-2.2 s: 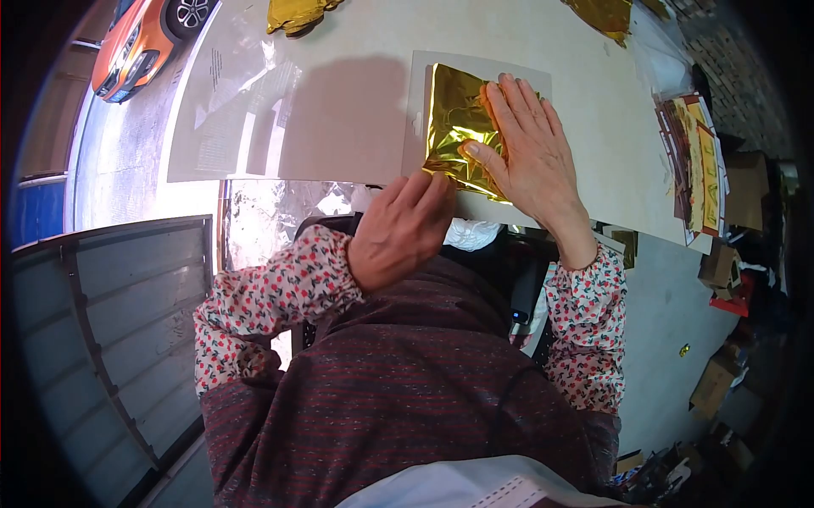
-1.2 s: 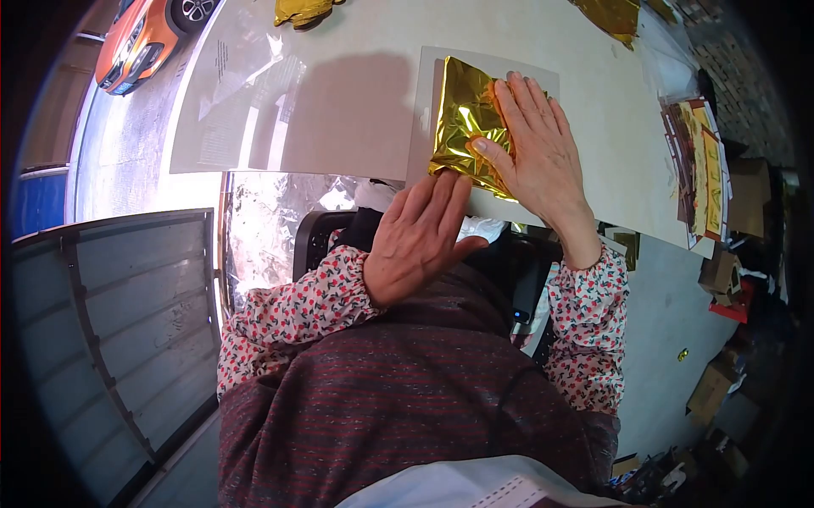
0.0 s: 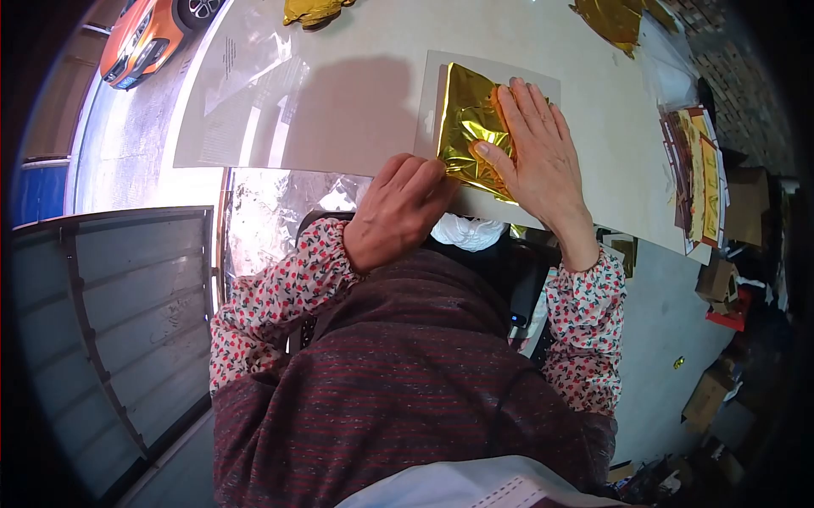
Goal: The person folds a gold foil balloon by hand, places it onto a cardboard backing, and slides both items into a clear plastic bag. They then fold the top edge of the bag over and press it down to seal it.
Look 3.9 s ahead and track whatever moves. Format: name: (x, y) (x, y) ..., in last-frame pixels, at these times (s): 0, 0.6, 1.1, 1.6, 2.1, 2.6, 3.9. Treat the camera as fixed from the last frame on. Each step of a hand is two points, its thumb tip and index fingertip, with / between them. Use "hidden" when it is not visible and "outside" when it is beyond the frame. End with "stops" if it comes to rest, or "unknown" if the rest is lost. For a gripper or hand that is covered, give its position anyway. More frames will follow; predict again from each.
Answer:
left hand: (445, 209)/(450, 182) (455, 233)/(470, 179) (444, 252)/(459, 186) (457, 192)/(475, 96) (441, 198)/(457, 178) (434, 210)/(456, 189) (429, 200)/(447, 180)

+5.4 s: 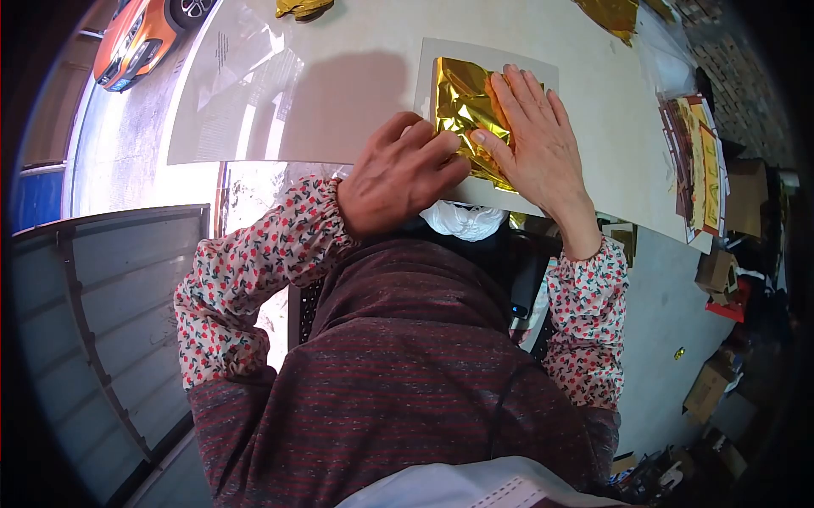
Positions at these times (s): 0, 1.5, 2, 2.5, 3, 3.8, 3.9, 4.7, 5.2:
left hand: (444, 180)/(457, 164) (436, 196)/(461, 169) (443, 194)/(470, 166) (438, 205)/(452, 185) (476, 236)/(494, 187) (438, 160)/(459, 108) (438, 168)/(457, 99) (463, 169)/(465, 82) (351, 41)/(347, 10)

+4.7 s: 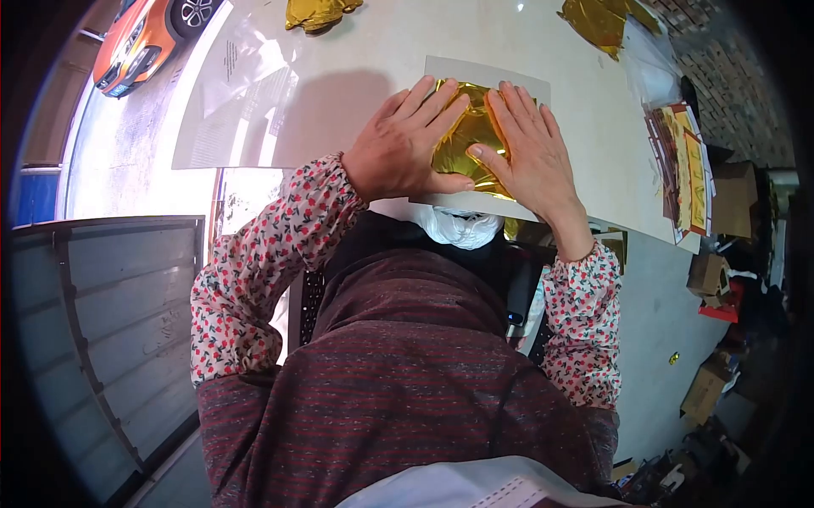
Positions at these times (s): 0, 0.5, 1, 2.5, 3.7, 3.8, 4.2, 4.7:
folded gold foil balloon: (483, 137) (480, 136) (479, 137) (491, 180) (500, 220) (503, 220) (489, 253) (486, 260)
cardboard backing card: (482, 137) (482, 137) (482, 137) (492, 181) (500, 214) (502, 215) (491, 243) (487, 250)
clear plastic bag: (249, 100) (249, 100) (256, 105) (319, 117) stops
left hand: (462, 178)/(465, 97) (360, 56)/(355, 26) (293, 121)/(272, 80) (443, 214)/(468, 238) (445, 248)/(461, 273) (449, 252)/(463, 276) (465, 199)/(472, 207) (449, 194)/(462, 212)

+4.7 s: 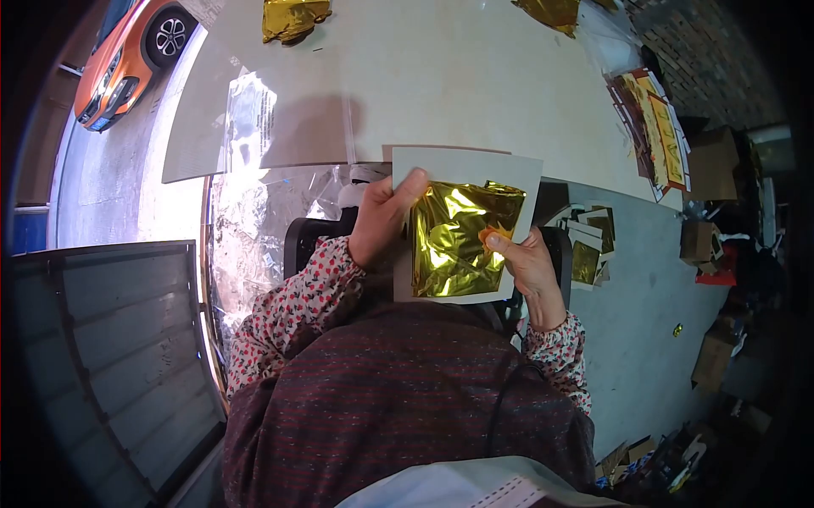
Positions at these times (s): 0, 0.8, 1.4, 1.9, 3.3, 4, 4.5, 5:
folded gold foil balloon: (463, 237) (462, 245) (458, 215) (457, 200) (485, 177) (489, 180) (516, 174) (545, 163)
cardboard backing card: (463, 229) (463, 234) (455, 208) (453, 197) (479, 180) (483, 177) (513, 174) (539, 163)
clear plastic bag: (286, 121) (286, 121) (286, 121) (286, 121) (286, 121) (286, 121) (270, 135) (355, 129)
left hand: (416, 176)/(433, 192) (487, 212)/(491, 191) (491, 159)/(483, 151) (483, 147)/(484, 140) (522, 114)/(523, 103) (483, 233)/(522, 144) (340, 125)/(340, 108) (383, 141)/(393, 103)
right hand: (487, 241)/(485, 225) (484, 239)/(480, 238) (477, 207)/(473, 205) (480, 193)/(472, 195) (508, 192)/(506, 181) (511, 192)/(507, 181) (537, 198)/(535, 189) (563, 192)/(564, 180)

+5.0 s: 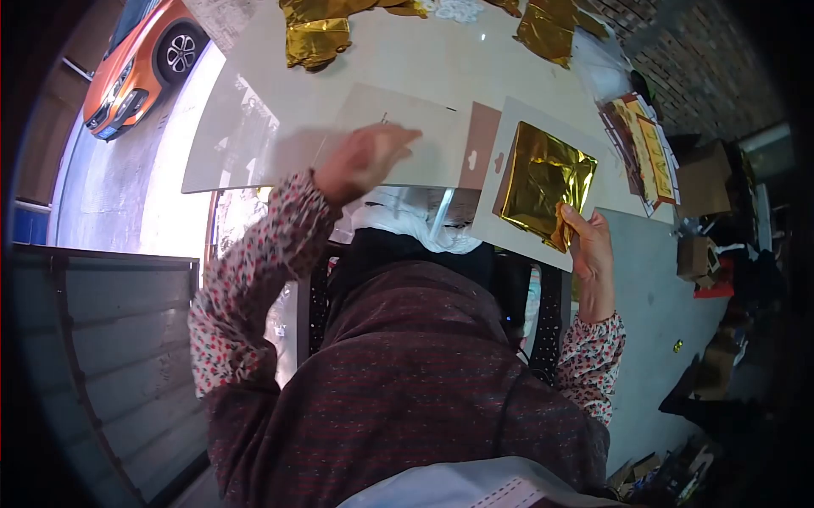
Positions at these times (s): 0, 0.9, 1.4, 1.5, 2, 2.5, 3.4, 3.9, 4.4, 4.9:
folded gold foil balloon: (547, 184) (555, 184) (576, 155) (567, 160) (542, 186) (522, 194) (519, 176) (515, 178) (505, 181) (508, 183)
cardboard backing card: (542, 184) (552, 183) (573, 153) (564, 158) (538, 183) (518, 191) (513, 175) (510, 176) (501, 180) (503, 182)
clear plastic bag: (388, 150) (426, 158) (449, 201) (437, 198) (421, 182) (403, 188) (389, 196) stops
left hand: (407, 163)/(416, 130) (439, 138)/(430, 140) (456, 179)/(447, 174) (460, 168)/(452, 164) (464, 131)/(455, 137) (459, 133)/(453, 133) (423, 120)/(427, 120) (429, 114)/(430, 116) (434, 116)/(437, 118) (427, 120)/(433, 115)
right hand: (563, 209)/(563, 199) (573, 207)/(574, 195) (591, 185)/(592, 173) (582, 189)/(584, 177) (558, 208)/(556, 194) (543, 209)/(540, 197) (541, 193)/(537, 180) (537, 193)/(534, 182) (531, 192)/(529, 186) (531, 195)/(529, 188)

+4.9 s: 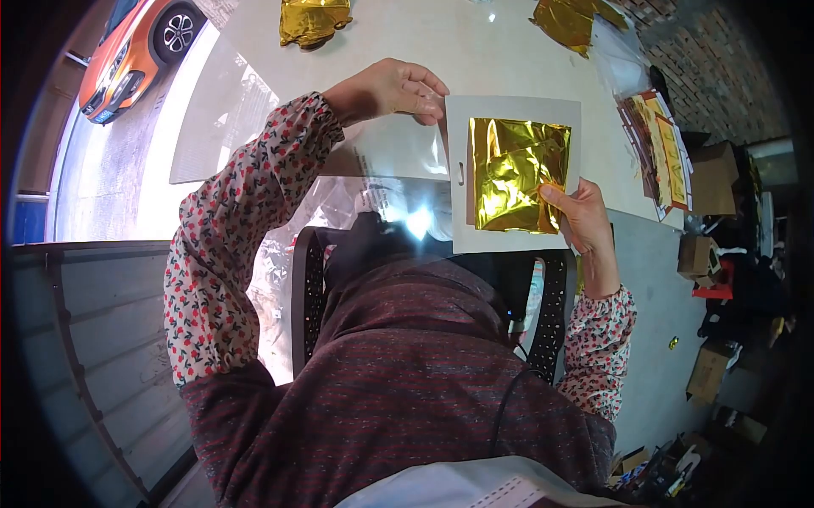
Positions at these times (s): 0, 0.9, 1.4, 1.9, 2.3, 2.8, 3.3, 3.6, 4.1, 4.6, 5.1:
clear plastic bag: (388, 180) (387, 173) (386, 175) (384, 164) (385, 161) (386, 163) (389, 167) (386, 168) (394, 174) (392, 173) (402, 191)
left hand: (435, 103)/(442, 97) (437, 105)/(448, 84) (429, 100)/(437, 89) (428, 84)/(413, 92) (440, 74)/(430, 81) (441, 81)/(434, 86) (445, 84)/(441, 92) (446, 102)/(451, 92) (441, 112)/(460, 86) (444, 108)/(466, 83) (448, 135)/(455, 130)
right hand: (543, 189)/(541, 180) (538, 182)/(536, 174) (542, 181)/(538, 170) (539, 178)/(535, 166) (537, 176)/(532, 163) (536, 179)/(532, 168) (538, 180)/(534, 167) (535, 182)/(531, 168) (537, 182)/(534, 169) (537, 184)/(534, 171) (543, 200)/(540, 193)

